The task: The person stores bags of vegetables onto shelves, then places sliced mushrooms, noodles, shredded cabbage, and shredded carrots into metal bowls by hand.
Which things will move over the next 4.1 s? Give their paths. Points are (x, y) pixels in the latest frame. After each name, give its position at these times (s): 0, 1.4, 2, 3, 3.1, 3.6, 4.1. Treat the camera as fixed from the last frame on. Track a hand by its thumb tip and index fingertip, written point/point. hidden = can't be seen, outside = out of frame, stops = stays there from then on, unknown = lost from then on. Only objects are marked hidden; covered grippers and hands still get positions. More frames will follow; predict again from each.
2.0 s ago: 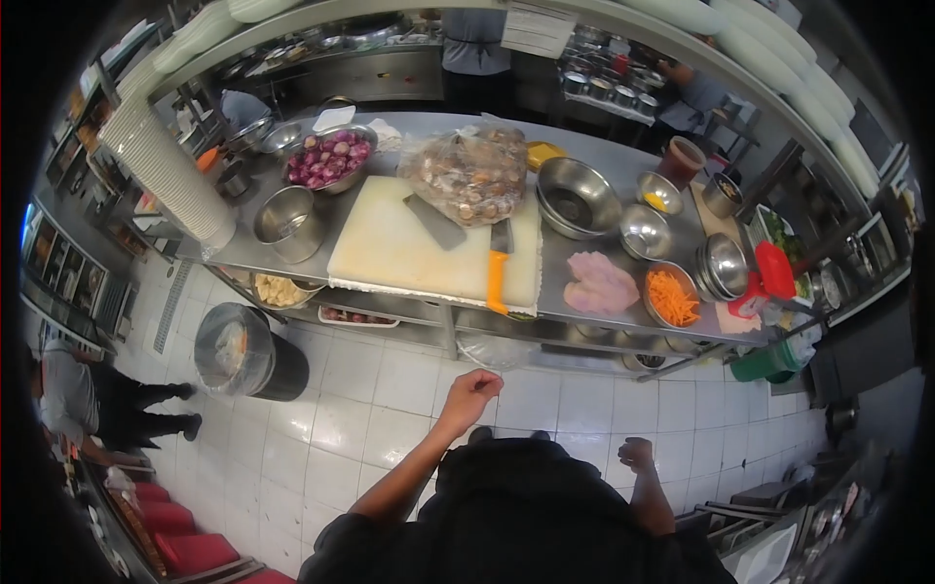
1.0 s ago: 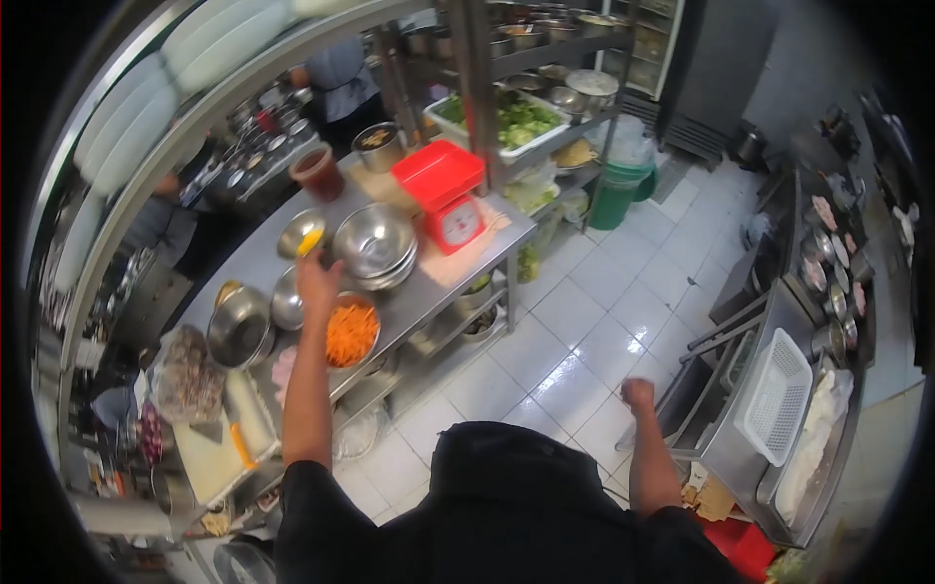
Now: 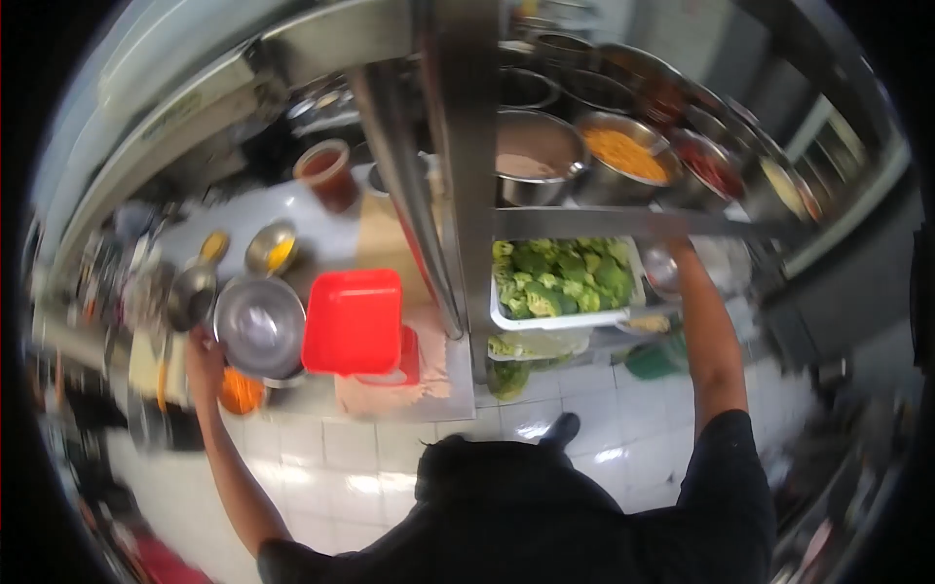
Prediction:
steel mixing bowl: (259, 326) (650, 281) (655, 296) (658, 299) (660, 298) (698, 322) (762, 407)
handful of white strips: hidden hidden (661, 299) (664, 304) (666, 302) (704, 327) (772, 410)
handful of round white slices: hidden hidden hidden hidden hidden (726, 272) (765, 400)
left hand: (212, 343)/(210, 339) (625, 306)/(615, 305) (633, 327)/(624, 326) (637, 329)/(630, 329) (639, 327)/(632, 326) (679, 335)/(672, 335) (748, 405)/(744, 399)
right hand: (648, 221)/(653, 218) (661, 194)/(651, 193) (668, 200)/(671, 195) (658, 189)/(665, 191) (658, 188)/(665, 190) (720, 240)/(717, 255) (826, 363)/(818, 375)

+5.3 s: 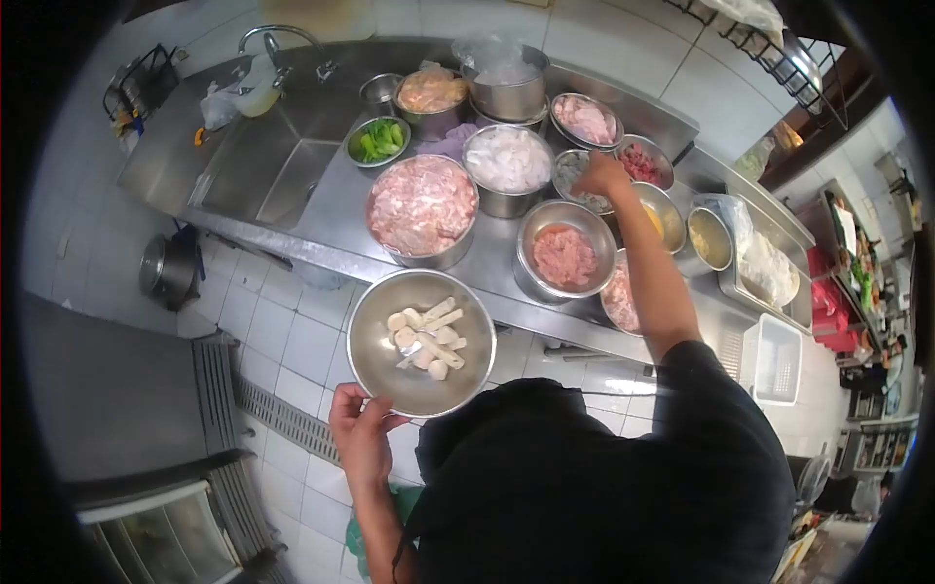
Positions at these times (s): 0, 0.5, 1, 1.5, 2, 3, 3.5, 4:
steel mixing bowl: (421, 343) (451, 283) (524, 270) (584, 266) (615, 257) (777, 465) (817, 453) (840, 382)
handful of white strips: (437, 333) (461, 275) (534, 266) (591, 263) (626, 257) (784, 465) (821, 459) (844, 385)
handful of round white slices: (409, 333) (441, 269) (510, 261) (571, 260) (603, 253) (778, 459) (818, 450) (840, 379)
handful of raw shrimp: hidden hidden (593, 166) (587, 169) (598, 271) (773, 463) (814, 452) (838, 381)
left hand: (383, 395)/(371, 394) (393, 307)/(385, 300) (472, 298)/(460, 292) (546, 305)/(532, 304) (581, 295)/(570, 293) (759, 476)/(759, 468) (810, 451)/(810, 444) (834, 383)/(833, 379)
right hand: (577, 192)/(593, 160) (579, 176)/(587, 166) (595, 174)/(590, 168) (591, 174)/(583, 168) (642, 183)/(627, 168) (828, 447)/(829, 445) (818, 498)/(818, 496) (830, 433)/(829, 431)

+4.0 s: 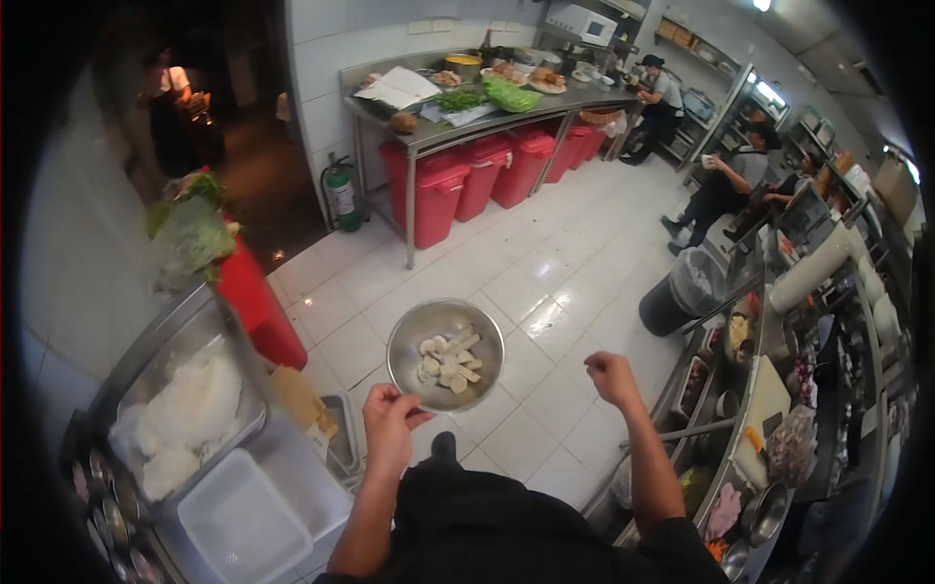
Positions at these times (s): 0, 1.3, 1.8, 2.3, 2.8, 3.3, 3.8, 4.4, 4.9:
steel mixing bowl: (446, 356) (435, 97) (438, 85) (452, 76) (458, 73) (461, 75) (461, 76) (470, 70) (545, 141)
handful of white strips: (459, 352) (441, 94) (440, 83) (455, 75) hidden hidden hidden hidden hidden
handful of round white slices: (437, 353) (431, 96) (433, 84) (448, 76) hidden hidden hidden hidden hidden
handful of raw shrimp: (432, 366) (431, 100) (437, 87) (451, 78) (457, 76) hidden hidden hidden hidden
handful of shredded meat: hidden hidden (439, 85) (441, 80) (454, 70) (462, 77) (462, 77) (470, 72) (548, 146)
pinch of shredded meat: hidden hidden hidden hidden hidden (437, 83) (443, 75) (461, 70) hidden
left hand: (413, 394)/(402, 390) (425, 108)/(420, 108) (439, 91)/(434, 91) (452, 81)/(447, 81) (457, 79)/(453, 80) (461, 82)/(458, 82) (461, 82)/(457, 83) (472, 78)/(468, 80) (562, 158)/(561, 163)
right hand: (592, 368)/(589, 364) (475, 82)/(467, 72) (446, 86)/(435, 83) (442, 77)/(438, 76) (455, 65)/(450, 65) (440, 81)/(436, 82) (446, 71)/(440, 71) (464, 56)/(461, 57) (551, 118)/(556, 119)

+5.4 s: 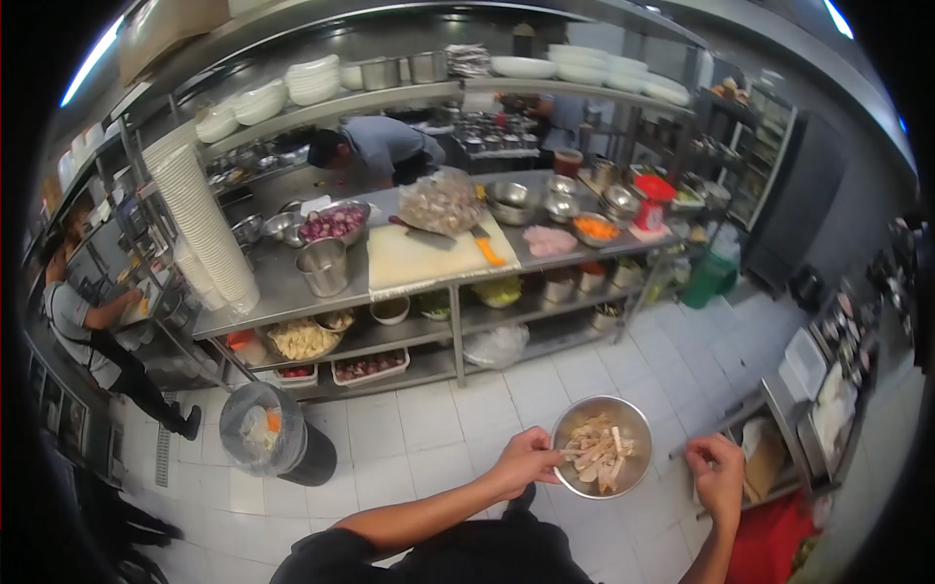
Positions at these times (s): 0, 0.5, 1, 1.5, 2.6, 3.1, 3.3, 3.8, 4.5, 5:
steel mixing bowl: (600, 447) (464, 313) (386, 263) (388, 245) hidden (513, 223) (544, 223) (568, 207) (516, 170) (533, 173)
handful of shredded meat: (596, 448) (464, 313) (386, 261) (388, 244) hidden (513, 221) (544, 222) (567, 205) (522, 171) (541, 175)
pinch of orange-brown topping: hidden hidden hidden hidden hidden (496, 217) (527, 217) (552, 200) hidden hidden
left hand: (564, 455)/(551, 448) (442, 336)/(430, 336) (369, 282)/(361, 283) (369, 262)/(362, 262) unknown
right hand: (694, 455)/(694, 446) (587, 189)/(584, 185) (419, 42)/(422, 40) (422, 62)/(417, 64) unknown

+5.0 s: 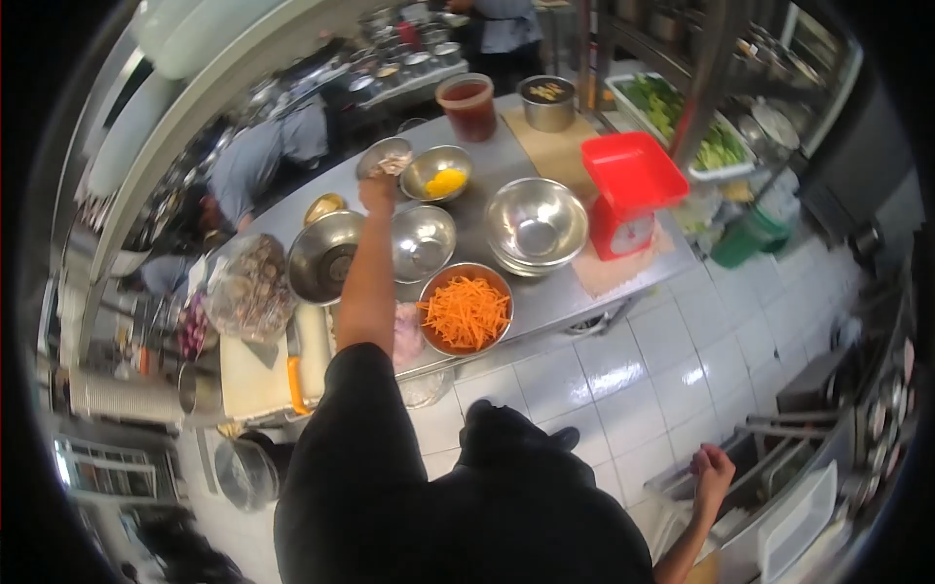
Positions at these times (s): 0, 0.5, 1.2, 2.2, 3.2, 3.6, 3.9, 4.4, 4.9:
steel mixing bowl: (536, 222) (536, 222) (536, 222) (528, 195) (745, 292) (749, 293) (750, 280) (752, 278) (754, 258)
left hand: (392, 177)/(379, 172) (391, 186)/(386, 181) (414, 158)/(405, 159) (441, 215)/(440, 211) (750, 311)/(747, 310) (755, 308)/(751, 308) (753, 295)/(749, 296) (755, 293)/(751, 293) (757, 275)/(753, 275)
right hand: (700, 451)/(700, 445) (713, 396)/(712, 392) (728, 333)/(725, 329) (751, 242)/(747, 237) (738, 204)/(725, 200) (698, 189)/(693, 176) (706, 178)/(702, 168) (709, 180)/(702, 167) (717, 179)/(713, 173)

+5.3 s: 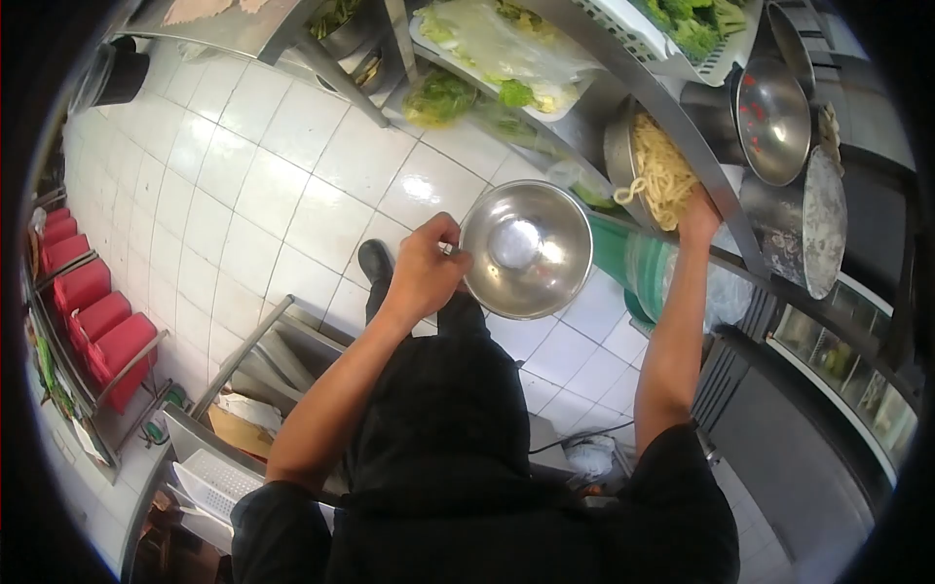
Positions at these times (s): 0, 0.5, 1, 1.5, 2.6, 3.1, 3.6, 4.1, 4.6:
steel mixing bowl: (526, 250) (577, 229) (579, 227) (578, 226) (580, 220) (588, 235) (610, 247) (638, 239) (621, 238)
handful of yellow noodles: (662, 175) (652, 167) (653, 165) (653, 165) (652, 163) (664, 181) (754, 270) (797, 318) (619, 239)
left hand: (466, 257)/(462, 245) (594, 178)/(613, 160) (593, 180)/(612, 168) (595, 177)/(614, 163) (597, 185)/(614, 165) (584, 199)/(598, 173) (581, 236)/(579, 205) (603, 231)/(599, 191) (578, 226)/(580, 190)
right hand: (694, 177)/(696, 170) (673, 165)/(678, 152) (699, 173)/(702, 164) (705, 154)/(708, 144) (724, 167)/(733, 159) (694, 197)/(707, 190) (769, 279)/(786, 267) (795, 321)/(815, 303) (669, 245)/(678, 226)

